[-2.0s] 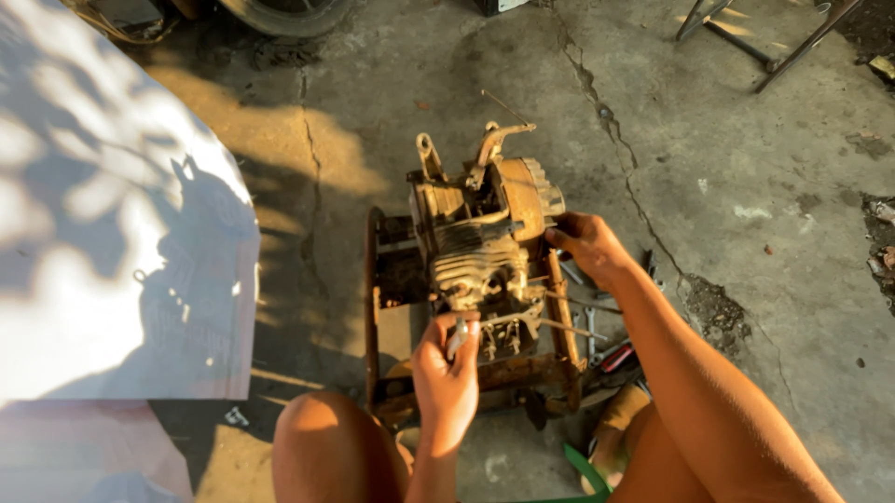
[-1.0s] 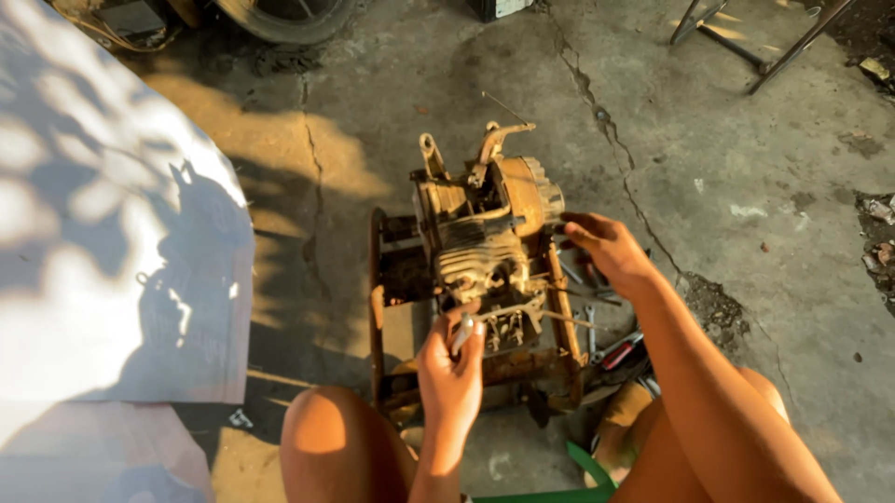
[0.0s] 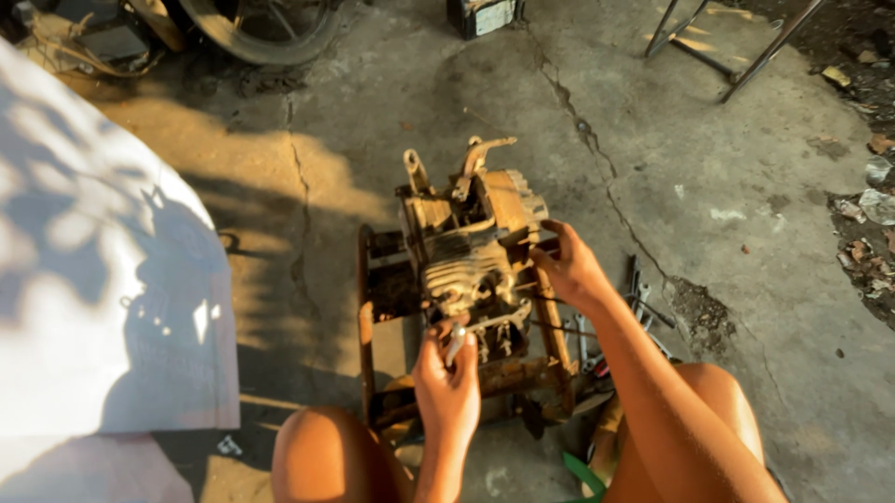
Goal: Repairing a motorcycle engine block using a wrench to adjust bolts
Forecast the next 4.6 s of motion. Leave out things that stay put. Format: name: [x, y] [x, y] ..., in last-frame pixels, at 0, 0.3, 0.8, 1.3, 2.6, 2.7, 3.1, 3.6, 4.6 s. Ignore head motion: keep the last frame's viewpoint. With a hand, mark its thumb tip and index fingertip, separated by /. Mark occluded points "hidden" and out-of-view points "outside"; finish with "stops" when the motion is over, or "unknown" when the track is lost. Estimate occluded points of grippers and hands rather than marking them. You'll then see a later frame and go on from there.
right hand: [536, 257]/[546, 224] [539, 249]/[532, 244] [533, 264]/[535, 223] [541, 261]/[531, 219] [548, 281]/[546, 282] [552, 282]/[544, 278] [540, 283]/[531, 266] [543, 270]/[539, 265] [548, 288]/[552, 288]

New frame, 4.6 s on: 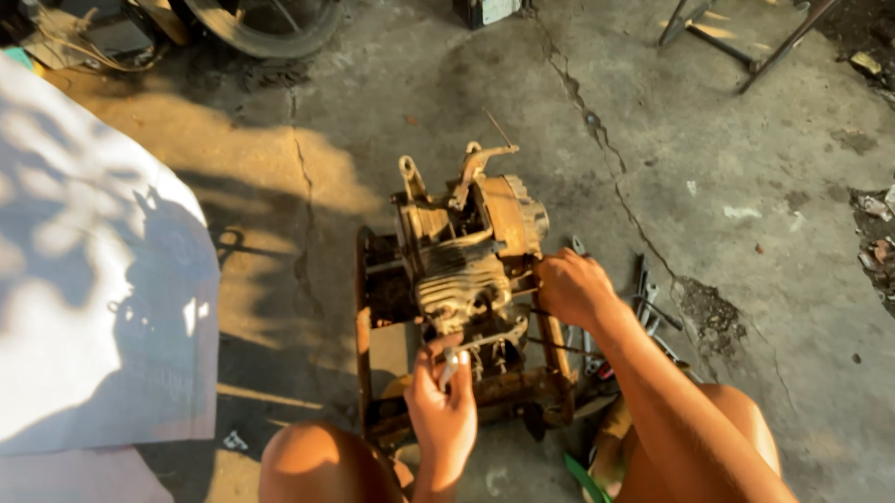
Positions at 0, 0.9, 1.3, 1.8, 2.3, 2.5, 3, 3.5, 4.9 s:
metal wrench: [449, 370] [483, 364] [493, 368] [488, 368] [485, 369] [484, 374] [489, 368] [491, 366] [491, 380]
left hand: [462, 359]/[459, 341] [477, 384]/[477, 351] [489, 398]/[480, 384] [480, 380]/[473, 376] [479, 367]/[471, 371] [473, 370]/[470, 367] [475, 364]/[469, 361] stops
right hand: [549, 293]/[553, 293] [505, 368]/[494, 360] [498, 372]/[493, 360] [492, 365]/[484, 362] [476, 389]/[464, 385] [473, 405]/[459, 395] [480, 385]/[484, 401] [479, 385]/[493, 396] [488, 376]/[482, 404]

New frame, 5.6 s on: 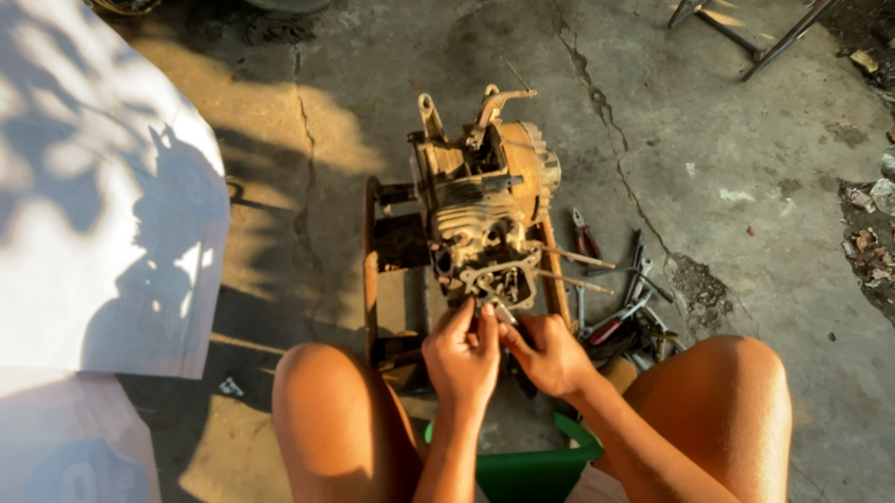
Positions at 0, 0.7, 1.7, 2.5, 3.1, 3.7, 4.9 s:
metal wrench: [510, 321] [514, 308] [511, 304] [498, 323] [495, 318] [516, 317] [529, 312]
left hand: [493, 310]/[479, 299] [508, 328]/[490, 294] [517, 319]/[502, 294] [483, 312]/[481, 286] [485, 303]/[485, 288] [487, 290]/[483, 290] [490, 286]/[483, 289]
right hand: [500, 328]/[525, 357] [497, 311]/[504, 348] [483, 325]/[486, 340] [495, 332]/[476, 331] [480, 333]/[464, 320] [505, 327]/[531, 342] [521, 320]/[527, 314]

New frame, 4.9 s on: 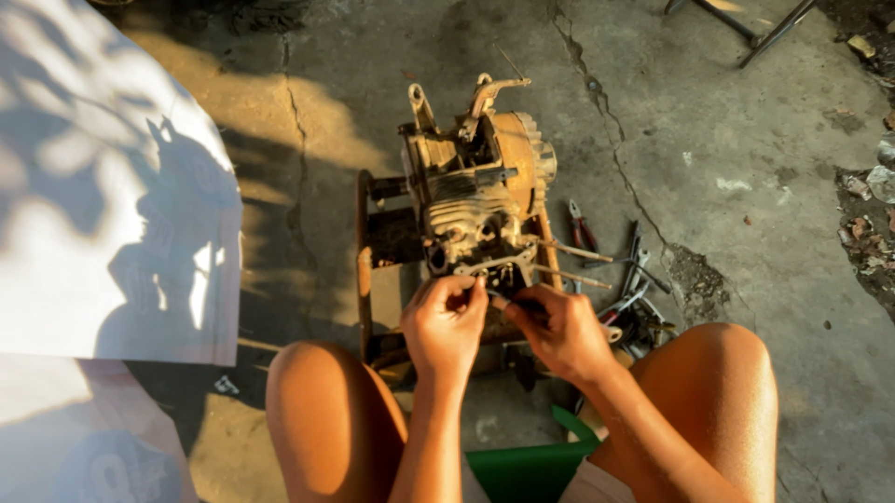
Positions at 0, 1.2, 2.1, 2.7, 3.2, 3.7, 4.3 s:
metal wrench: [520, 306] [487, 315] [519, 306] [497, 318] [515, 307] [514, 313] [509, 314]
right hand: [512, 314]/[519, 308] [481, 330]/[485, 338] [510, 311]/[522, 308] [498, 336]/[499, 344] [508, 316]/[531, 329] [501, 319]/[515, 334] [501, 320]/[513, 333]

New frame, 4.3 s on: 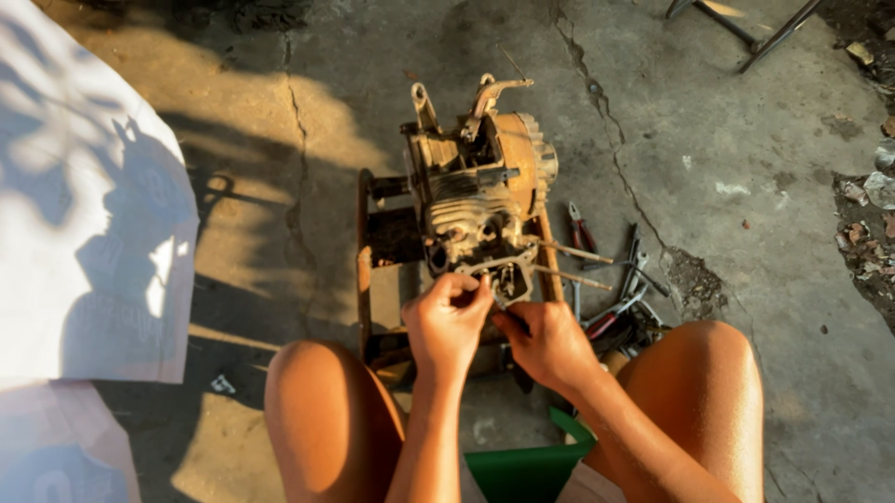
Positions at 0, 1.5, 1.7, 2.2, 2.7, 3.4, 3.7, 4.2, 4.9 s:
metal wrench: [506, 316] [490, 313] [492, 313] [487, 336] [519, 304] [512, 310] [512, 312] [510, 312] [499, 312]
right hand: [498, 322]/[510, 335] [483, 313]/[480, 345] [485, 314]/[484, 345] [486, 345]/[487, 368] [506, 310]/[522, 310] [496, 316]/[513, 320] [494, 315]/[513, 318] [496, 319]/[512, 319] [492, 315]/[498, 338]

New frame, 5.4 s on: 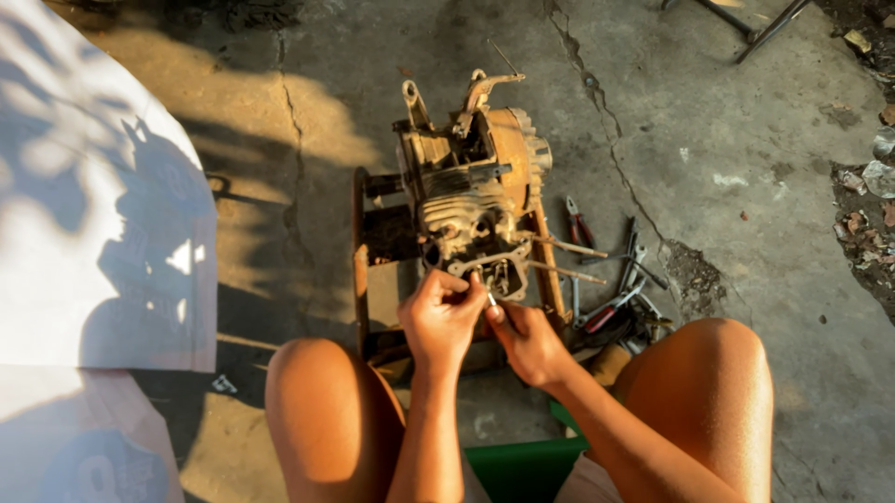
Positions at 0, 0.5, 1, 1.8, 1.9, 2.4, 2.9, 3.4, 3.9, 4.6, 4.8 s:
metal wrench: [494, 305] [492, 309] [487, 313] [516, 303] [508, 307] [525, 291] [522, 300] [519, 306] [514, 318] [508, 311] [507, 309]
right hand: [486, 307]/[494, 336] [480, 319]/[485, 338] [481, 315]/[472, 349] [504, 313]/[516, 309] [498, 322]/[511, 318] [510, 301]/[527, 293] [506, 308]/[526, 300] [500, 312]/[520, 308] [503, 323]/[518, 324] [498, 301]/[491, 324] [490, 298]/[487, 324]

